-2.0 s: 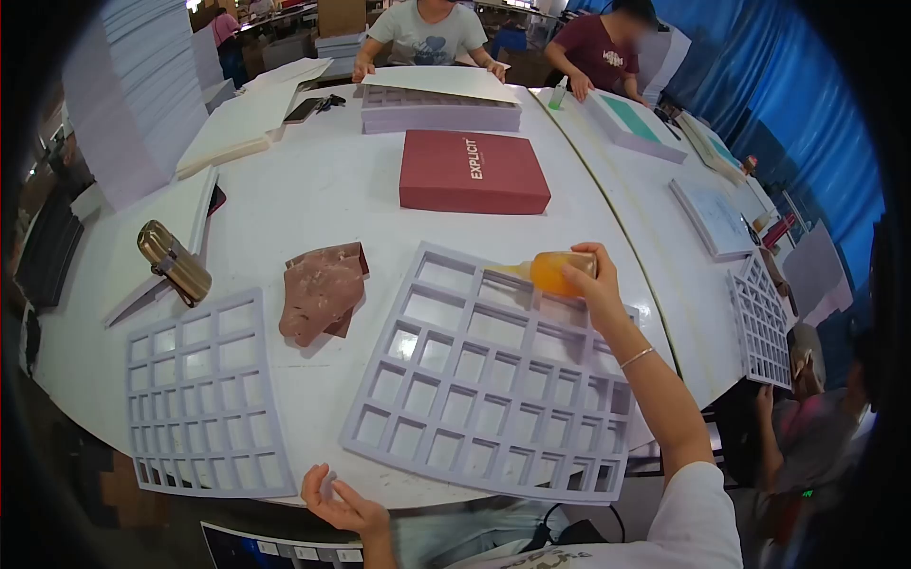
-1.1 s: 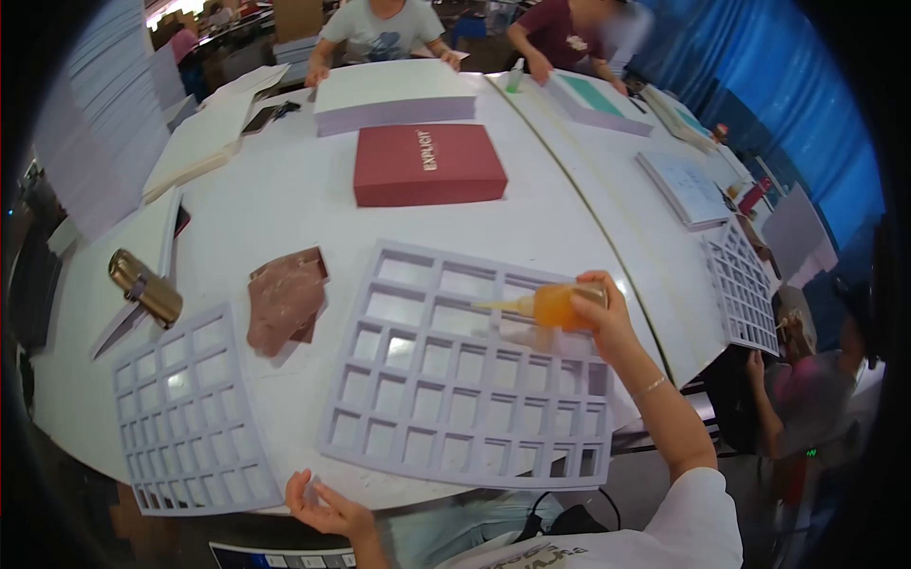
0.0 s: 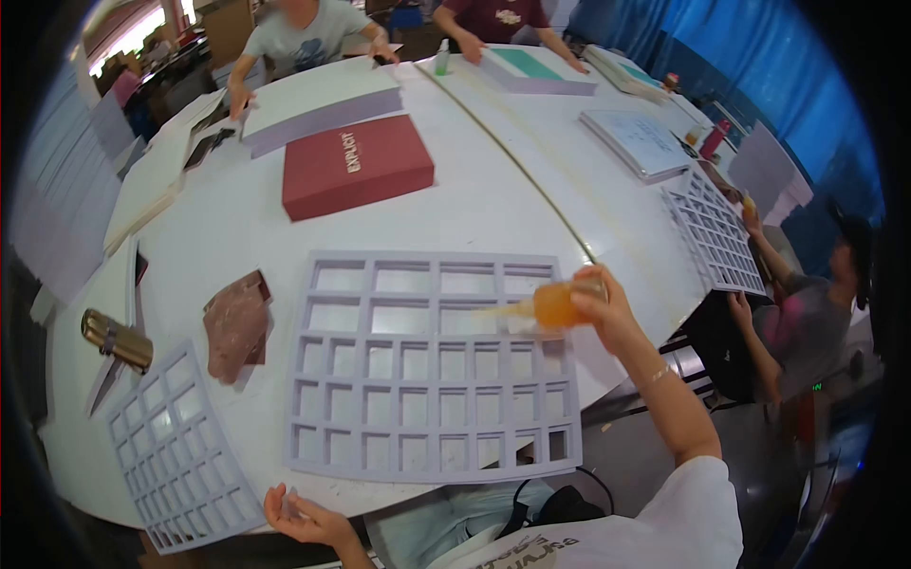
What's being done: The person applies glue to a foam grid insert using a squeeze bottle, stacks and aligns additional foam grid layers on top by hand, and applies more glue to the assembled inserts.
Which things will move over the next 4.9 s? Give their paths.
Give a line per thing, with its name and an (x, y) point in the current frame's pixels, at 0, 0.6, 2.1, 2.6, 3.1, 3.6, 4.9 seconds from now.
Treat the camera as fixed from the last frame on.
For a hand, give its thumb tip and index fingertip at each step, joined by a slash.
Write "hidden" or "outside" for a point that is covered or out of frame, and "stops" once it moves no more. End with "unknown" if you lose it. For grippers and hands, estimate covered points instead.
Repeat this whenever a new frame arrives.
amber glue squeeze bottle: (561, 303) (580, 286) (642, 306) (652, 420) (653, 364) (632, 338) (632, 341)
white foam grid insert: (434, 363) (434, 363) (434, 363) (434, 363) (434, 363) (425, 355) (299, 93)
left hand: (291, 500)/(270, 493) (287, 498)/(269, 491) (286, 492)/(264, 487) (289, 491)/(267, 486) (368, 483)/(313, 460) (413, 493)/(393, 407) (350, 313)/(315, 258)
right hand: (576, 298)/(579, 278) (591, 281)/(592, 264) (649, 306)/(651, 287) (660, 426)/(665, 401) (667, 358)/(652, 343) (647, 337)/(635, 327) (649, 339)/(637, 326)

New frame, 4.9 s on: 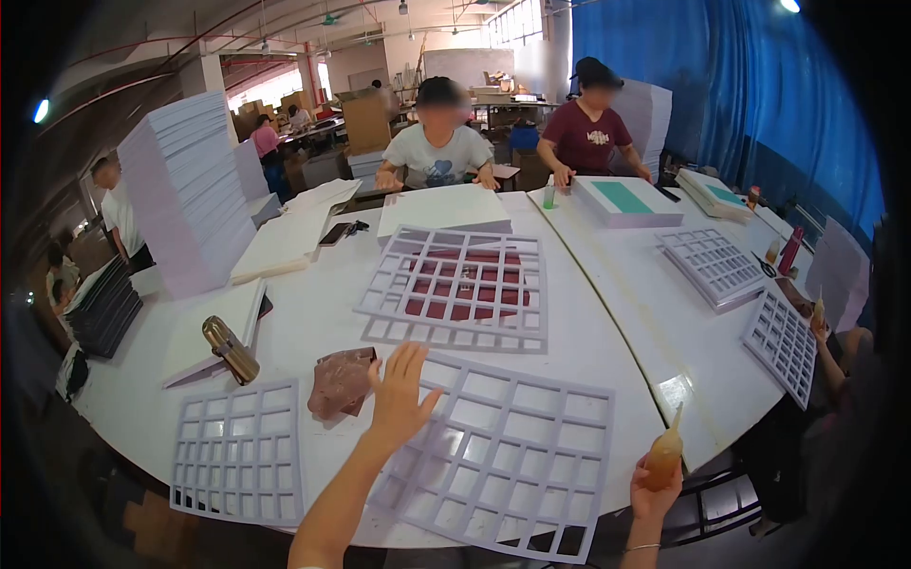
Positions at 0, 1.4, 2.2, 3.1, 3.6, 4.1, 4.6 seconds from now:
amber glue squeeze bottle: (663, 458) (629, 454) (601, 388) (488, 413) (437, 417) (619, 453) (608, 457)
left hand: (438, 393)/(423, 349) (411, 544)/(397, 535) (415, 543)/(408, 532) stops
right hand: (679, 457)/(670, 445) (646, 456)/(651, 446) (602, 389)/(620, 381) (491, 414)/(508, 405) (446, 416)/(460, 407) (624, 451)/(641, 449) (612, 458)/(630, 453)

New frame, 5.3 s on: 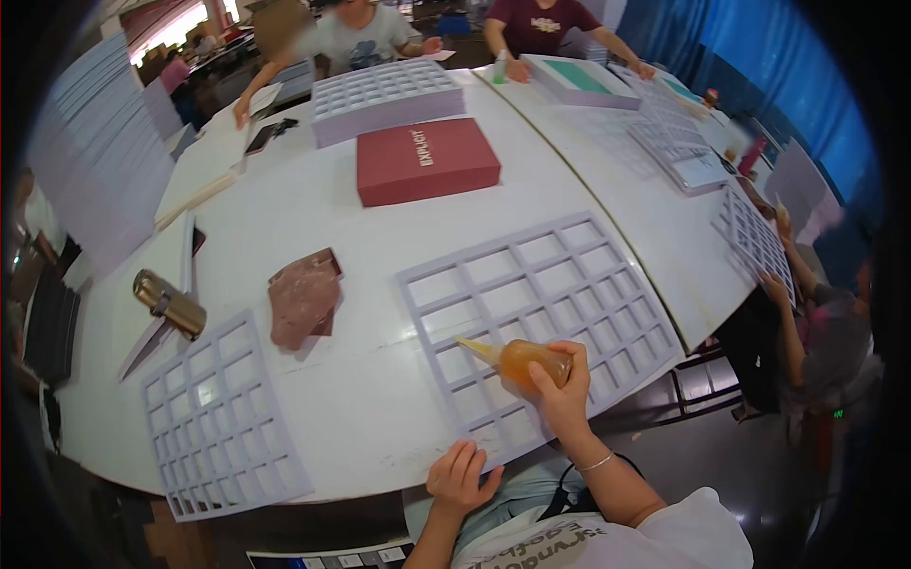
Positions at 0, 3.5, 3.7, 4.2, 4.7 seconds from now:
amber glue squeeze bottle: (528, 364) (616, 318) (668, 315) (742, 322) (738, 311)
white foam grid insert: (538, 330) (591, 303) (591, 303) (626, 283) (629, 283)
right hand: (533, 367)/(551, 348) (642, 311)/(630, 296) (691, 306)/(686, 296) (753, 320)/(758, 317) (741, 312)/(751, 306)

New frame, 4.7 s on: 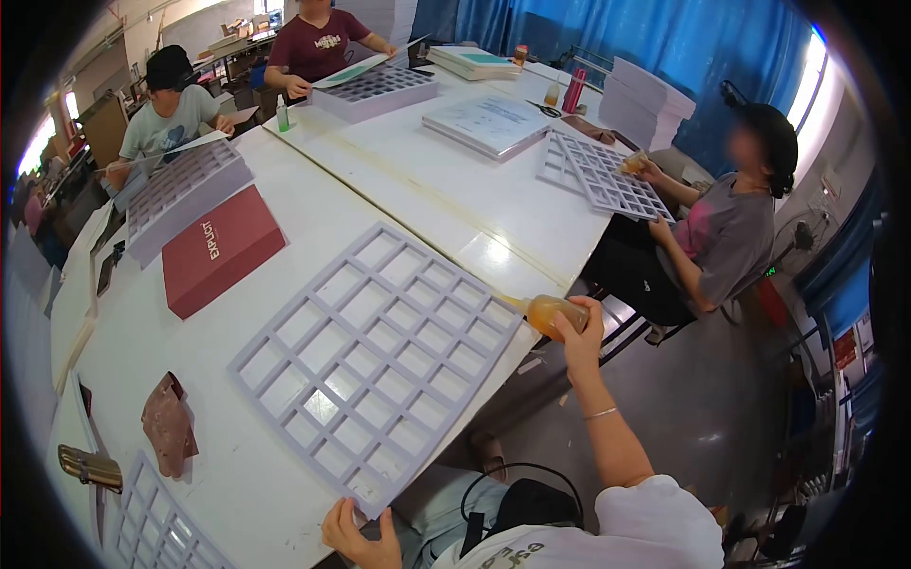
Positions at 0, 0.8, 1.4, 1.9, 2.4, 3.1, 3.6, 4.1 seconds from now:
amber glue squeeze bottle: (552, 316) (543, 328) (466, 424) (422, 470) (591, 345) (577, 349) (512, 447) (447, 497)
white foam grid insert: (373, 361) (367, 363) (359, 374) (345, 384) (368, 369) (378, 364) (372, 375) (355, 385)
left hand: (386, 517)/(351, 504) (384, 515)/(350, 503) (382, 522)/(348, 513) (381, 538)/(349, 530) (381, 528)/(362, 514) (374, 527)/(365, 515) (368, 526)/(366, 515) (361, 525)/(364, 513)
right hand: (557, 316)/(572, 302) (549, 327)/(561, 312) (473, 426)/(485, 404) (433, 464)/(438, 439) (600, 339)/(610, 326) (583, 349)/(594, 333) (521, 449)/(533, 426) (461, 496)/(462, 466)

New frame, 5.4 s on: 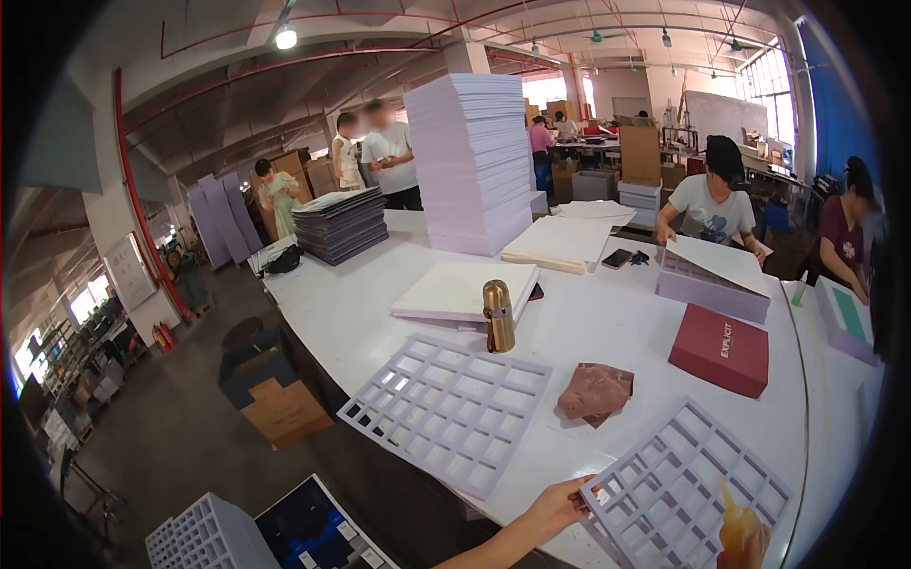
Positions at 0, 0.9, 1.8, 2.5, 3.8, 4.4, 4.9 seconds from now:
amber glue squeeze bottle: (739, 531) (727, 515) (745, 493) (739, 405) (658, 472) (763, 434) (711, 490)
left hand: (582, 481)/(594, 479) (557, 501)/(555, 494) (583, 516)/(584, 504) (566, 509)/(570, 505) stops
right hand: (757, 531)/(756, 518) (748, 516)/(748, 506) (761, 494)/(768, 487) (741, 405)/(752, 395) (665, 470)/(674, 457) (767, 429)/(778, 422) (713, 493)/(723, 479)

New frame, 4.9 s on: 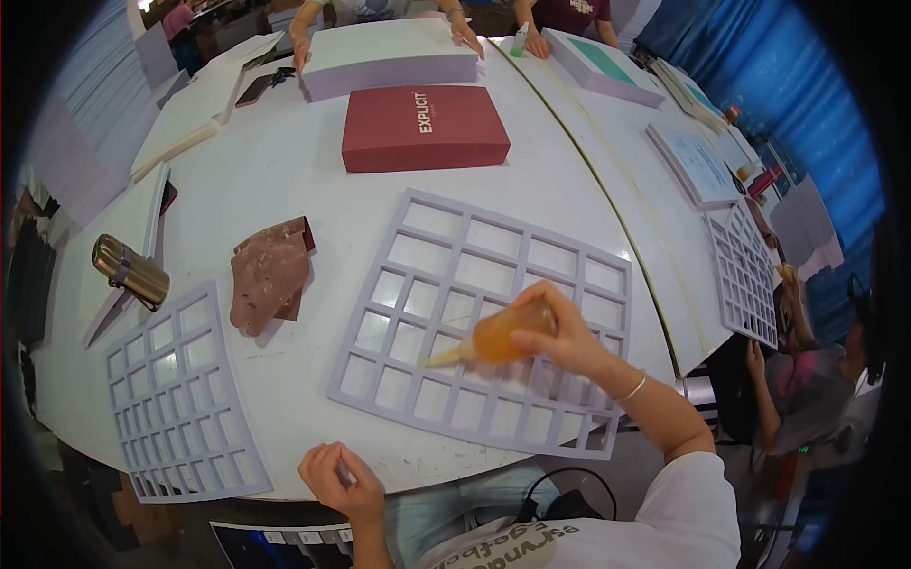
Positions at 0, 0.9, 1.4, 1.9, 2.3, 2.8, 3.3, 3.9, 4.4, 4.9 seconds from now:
amber glue squeeze bottle: (508, 333) (601, 275) (627, 335) (656, 271) (643, 395) (698, 293) (695, 321) (693, 410) (685, 356) (682, 356)
white foam grid insert: (487, 321) (487, 321) (487, 321) (487, 321) (487, 321) (487, 321) (487, 321) (487, 321) (486, 330) (468, 243)
left hand: (341, 452)/(339, 450) (341, 450)/(339, 447) (343, 448)/(341, 446) (342, 445)/(336, 444) (339, 445)/(333, 444) (334, 444)/(328, 443) (336, 444)/(329, 442) (381, 446)/(354, 421) (444, 436)/(471, 352) (439, 404)/(460, 334)
right hand: (515, 339)/(517, 308) (610, 273)/(615, 255) (642, 335)/(642, 312) (664, 269)/(667, 255) (647, 402)/(650, 377) (708, 291)/(708, 280) (702, 321)/(705, 307) (717, 409)/(707, 391) (696, 361)/(689, 343) (696, 360)/(687, 343)

